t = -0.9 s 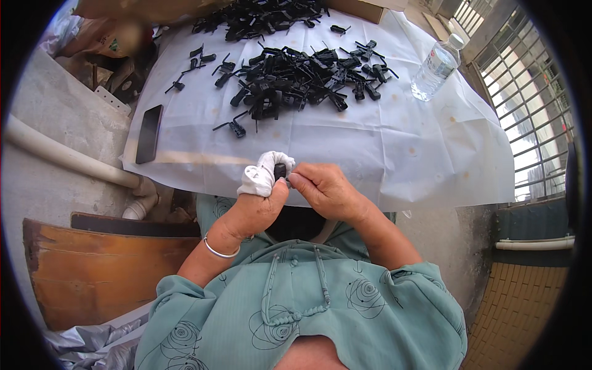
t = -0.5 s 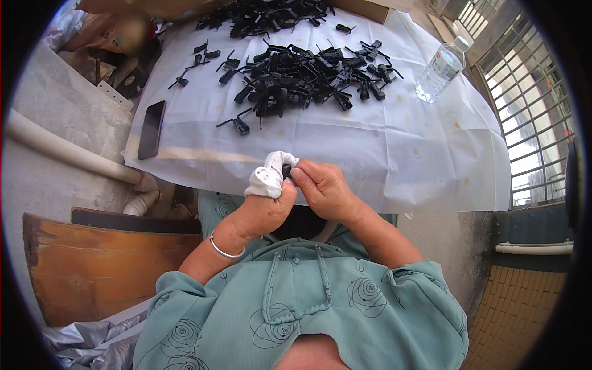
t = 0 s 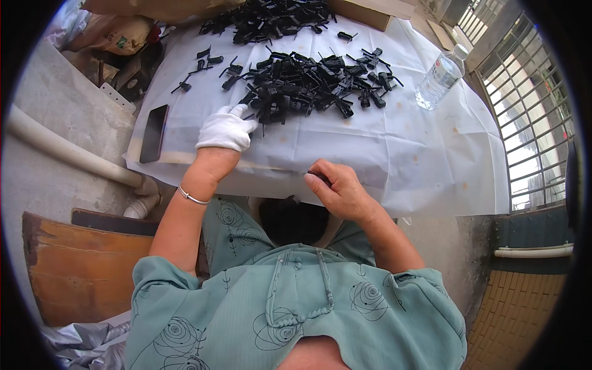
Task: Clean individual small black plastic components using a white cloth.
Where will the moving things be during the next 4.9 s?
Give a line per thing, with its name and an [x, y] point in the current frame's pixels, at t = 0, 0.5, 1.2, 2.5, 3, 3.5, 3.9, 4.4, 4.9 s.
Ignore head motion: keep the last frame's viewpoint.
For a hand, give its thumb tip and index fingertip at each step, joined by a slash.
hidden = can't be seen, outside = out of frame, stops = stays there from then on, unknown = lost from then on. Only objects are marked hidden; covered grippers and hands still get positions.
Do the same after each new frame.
small black plastic component: [267, 140] [293, 151] [295, 167] [291, 173] [289, 175] hidden hidden hidden hidden
small black plastic component: hidden hidden hidden hidden hidden hidden [316, 146] [310, 175] [297, 166]
left hand: [241, 132]/[254, 119] [290, 156]/[290, 146] [293, 177]/[295, 157] [291, 184]/[301, 166] [289, 183]/[293, 166] [286, 176]/[288, 165] [299, 159]/[297, 144] [305, 178]/[309, 157] [298, 174]/[298, 156]
right hand: [309, 176]/[314, 178] [287, 172]/[297, 167] [296, 170]/[304, 180] [302, 177]/[308, 177] [293, 181]/[299, 186] [297, 104]/[305, 102] [328, 168]/[328, 165] [309, 165]/[319, 159] [299, 169]/[301, 179]

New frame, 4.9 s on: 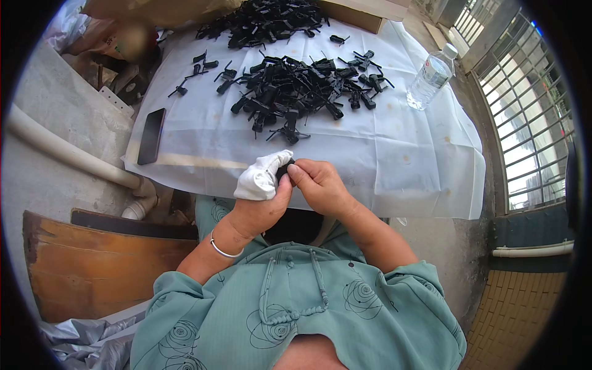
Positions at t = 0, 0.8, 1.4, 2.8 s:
small black plastic component: [288, 132] [288, 132] [288, 132] [280, 166]
left hand: [286, 176]/[285, 158] [283, 185]/[294, 167] [281, 183]/[284, 170] [281, 176]/[279, 157]

